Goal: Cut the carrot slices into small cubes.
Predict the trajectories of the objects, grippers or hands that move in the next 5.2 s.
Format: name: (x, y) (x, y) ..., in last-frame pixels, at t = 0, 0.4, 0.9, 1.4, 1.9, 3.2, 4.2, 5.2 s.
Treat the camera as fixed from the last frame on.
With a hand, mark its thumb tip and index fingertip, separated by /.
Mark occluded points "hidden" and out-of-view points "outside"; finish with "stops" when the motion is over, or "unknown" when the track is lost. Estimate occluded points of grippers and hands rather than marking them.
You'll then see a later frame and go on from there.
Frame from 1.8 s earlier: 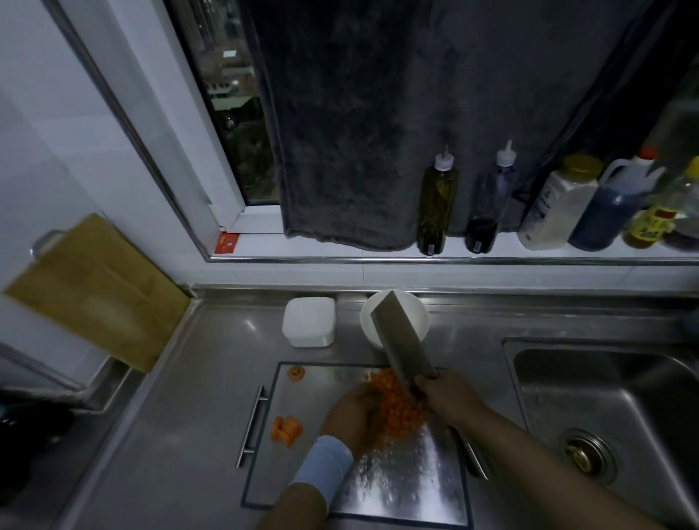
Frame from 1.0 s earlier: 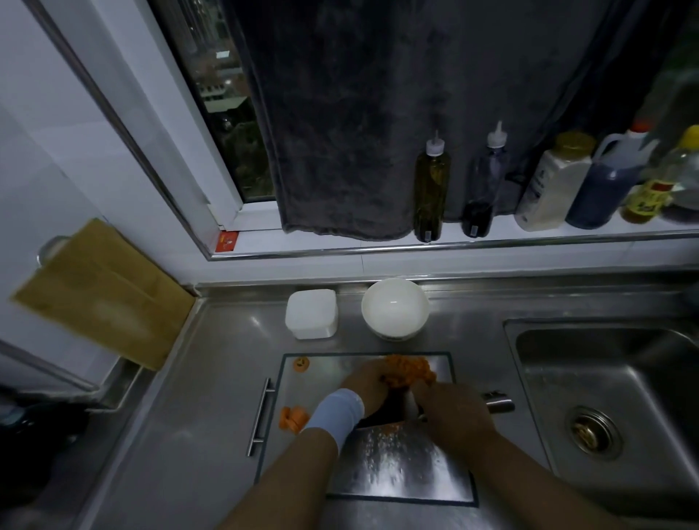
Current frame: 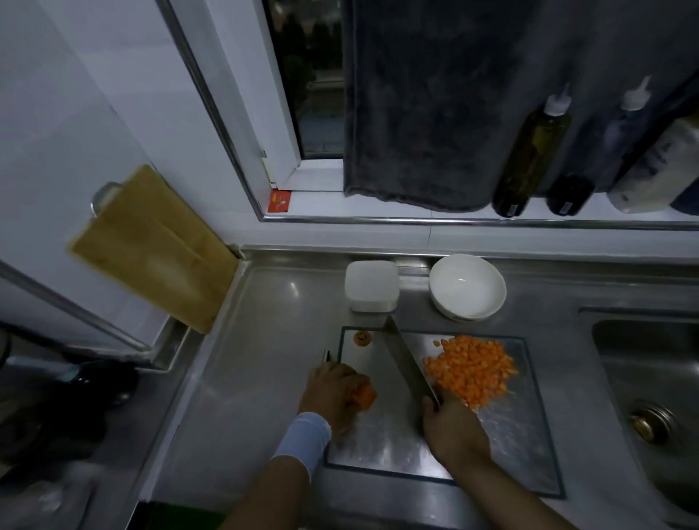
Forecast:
steel cleaver: (410, 364) (414, 362) (410, 359) (411, 361) (415, 360) (420, 366) (410, 375) (407, 378)
stack of carrot slices: (364, 398) (364, 395) (381, 411) (390, 421) (390, 420) (403, 420) (401, 409) (403, 405)
left hand: (363, 403)/(368, 376) (368, 404)/(367, 391) (381, 419)/(376, 419) (387, 432)/(391, 427) (379, 396)/(387, 390) (406, 419)/(414, 414) (399, 423)/(397, 417) (389, 415)/(399, 414)
right hand: (426, 395)/(425, 396) (428, 396)/(435, 408) (422, 399)/(430, 411) (424, 400)/(433, 411) (425, 400)/(431, 413) (429, 403)/(435, 415) (423, 421)/(425, 425) (422, 424)/(423, 425)

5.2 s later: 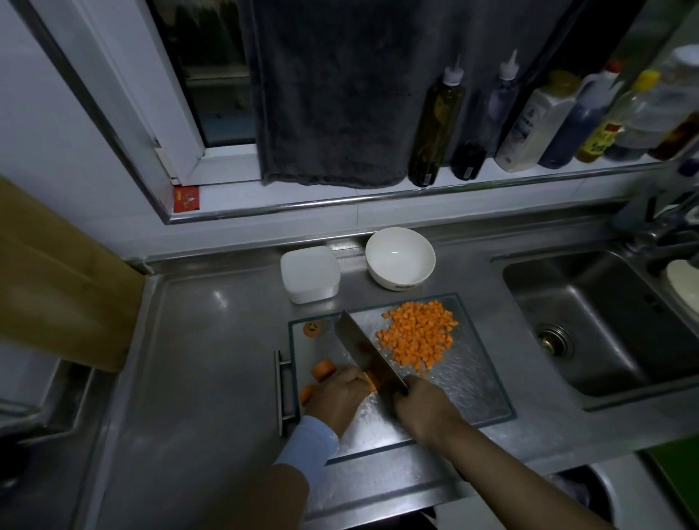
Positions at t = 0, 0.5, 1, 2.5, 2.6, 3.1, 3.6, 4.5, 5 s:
steel cleaver: (369, 353) (367, 364) (370, 371) (377, 344) (377, 345) (379, 343) (377, 347) (364, 352) (368, 357)
left hand: (357, 395)/(366, 392) (351, 413)/(369, 399) (359, 388)/(366, 387) (368, 386)/(375, 372) (367, 386)/(378, 371) (375, 385)/(373, 383) (366, 384)/(372, 382) (367, 387)/(372, 383) (365, 405)/(373, 390)
right hand: (393, 392)/(393, 393) (393, 399)/(396, 396) (401, 408)/(400, 401) (409, 375)/(413, 386) (410, 378)/(414, 389) (410, 379)/(413, 388) (405, 376)/(403, 378) (395, 382)/(397, 382) (400, 392)/(403, 391)

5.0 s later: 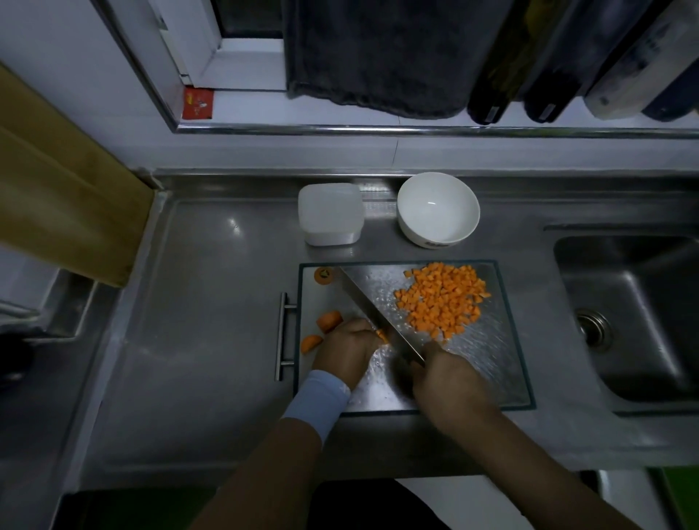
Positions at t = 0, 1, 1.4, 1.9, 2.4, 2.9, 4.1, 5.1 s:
steel cleaver: (381, 318) (378, 321) (393, 340) (373, 319) (374, 319) (390, 311) (400, 300) (389, 300)
thick carrot piece: (329, 320) (329, 320) (329, 320) (329, 320) (329, 320) hidden (337, 320) (340, 335)
left hand: (370, 366)/(381, 353) (372, 348)/(379, 347) (370, 347)/(377, 347) (370, 344)/(377, 345) (365, 348)/(369, 341) (342, 312)/(349, 308) (334, 320)/(339, 306) (347, 337)/(349, 336)
right hand: (410, 363)/(414, 361) (405, 358)/(407, 358) (420, 377)/(422, 376) (399, 356)/(401, 356) (400, 356)/(402, 356) (415, 353)/(415, 351) (430, 348)/(427, 352) (413, 342)/(418, 349)

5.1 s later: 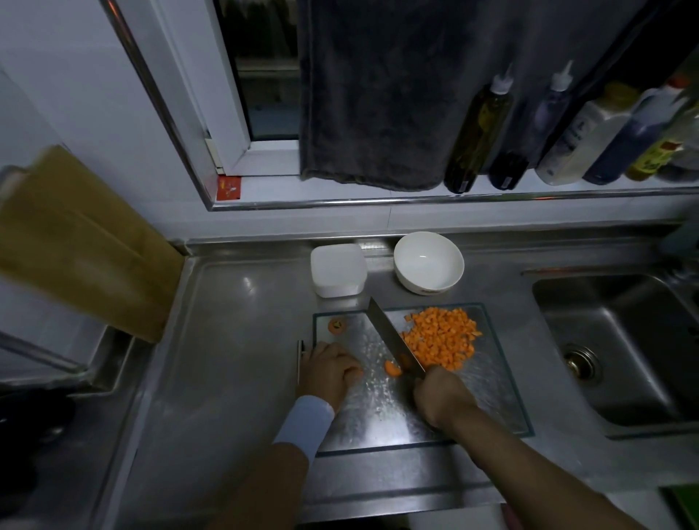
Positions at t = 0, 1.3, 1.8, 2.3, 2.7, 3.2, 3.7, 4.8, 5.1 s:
steel cleaver: (394, 340) (393, 343) (394, 341) (392, 345) (392, 351) (384, 342) (399, 356) stops
thick carrot piece: (353, 375) (393, 370) (397, 371) (396, 367) hidden hidden hidden (389, 369) (390, 369)
left hand: (360, 376)/(361, 375) (395, 379)/(395, 374) (395, 382)/(400, 378) (392, 385)/(398, 386) (397, 367)/(402, 367) (391, 369)/(396, 371) (390, 373)/(395, 375) (382, 384)/(389, 381) (382, 387)/(392, 378)
right hand: (418, 376)/(423, 383) (419, 377)/(422, 386) (419, 382)/(423, 393) (415, 379)/(419, 382) (412, 383)/(422, 386) (407, 380)/(416, 384) (422, 393)/(425, 398) (418, 382)/(419, 383) (418, 383)/(424, 383)

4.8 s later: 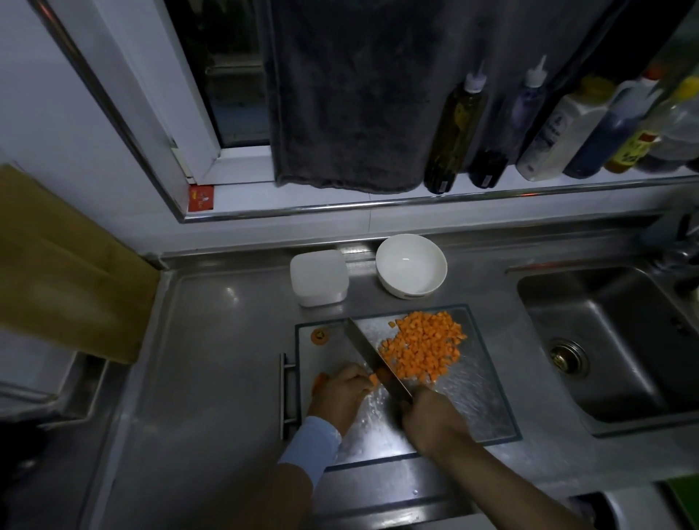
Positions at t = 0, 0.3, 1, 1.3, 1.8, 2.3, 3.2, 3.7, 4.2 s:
steel cleaver: (378, 363) (378, 363) (368, 356) (373, 368) (374, 371) (370, 368) (367, 369) (368, 367) (373, 381)
left hand: (367, 396)/(373, 392) (367, 398)/(376, 388) (374, 412)/(379, 402) (368, 396)/(377, 392) (368, 389)/(375, 389) (368, 390)/(370, 392) (365, 393)/(368, 392) (361, 388)/(368, 390) (359, 389)/(364, 392)
right hand: (401, 394)/(402, 394) (401, 396)/(407, 394) (394, 392)/(398, 392) (406, 409)/(407, 407) (403, 413)/(405, 410) (395, 405)/(402, 407) (396, 411)/(399, 405) (394, 404)/(396, 400) (398, 416)/(404, 424)

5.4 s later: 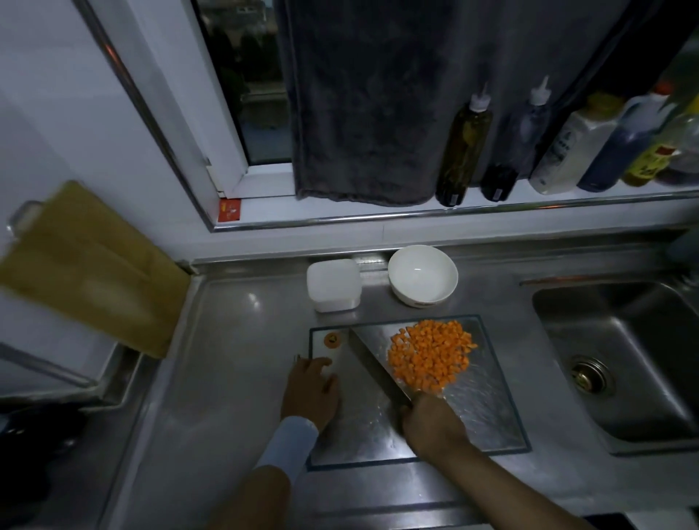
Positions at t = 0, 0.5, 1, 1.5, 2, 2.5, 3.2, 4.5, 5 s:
steel cleaver: (378, 368) (389, 365) (380, 368) (378, 369) (365, 377) (362, 379) (357, 384) (375, 356) (369, 368)
half-round carrot slices: (327, 375) (349, 382) (363, 392) (358, 390) (367, 397) (368, 400) hidden (365, 397) (363, 395)
left hand: (330, 380)/(331, 365) (360, 379)/(358, 384) (358, 394)/(356, 380) (365, 396)/(360, 388) (365, 407)/(368, 406) (365, 414)/(372, 411) (364, 412)/(370, 411) (366, 405)/(360, 385) (365, 398)/(361, 390)
right hand: (406, 404)/(409, 409) (421, 406)/(421, 409) (415, 409)/(415, 411) (413, 410)/(411, 409) (393, 418)/(395, 417) (378, 411)/(391, 410) (388, 422)/(395, 416) (400, 395)/(407, 405) (391, 404)/(396, 417)

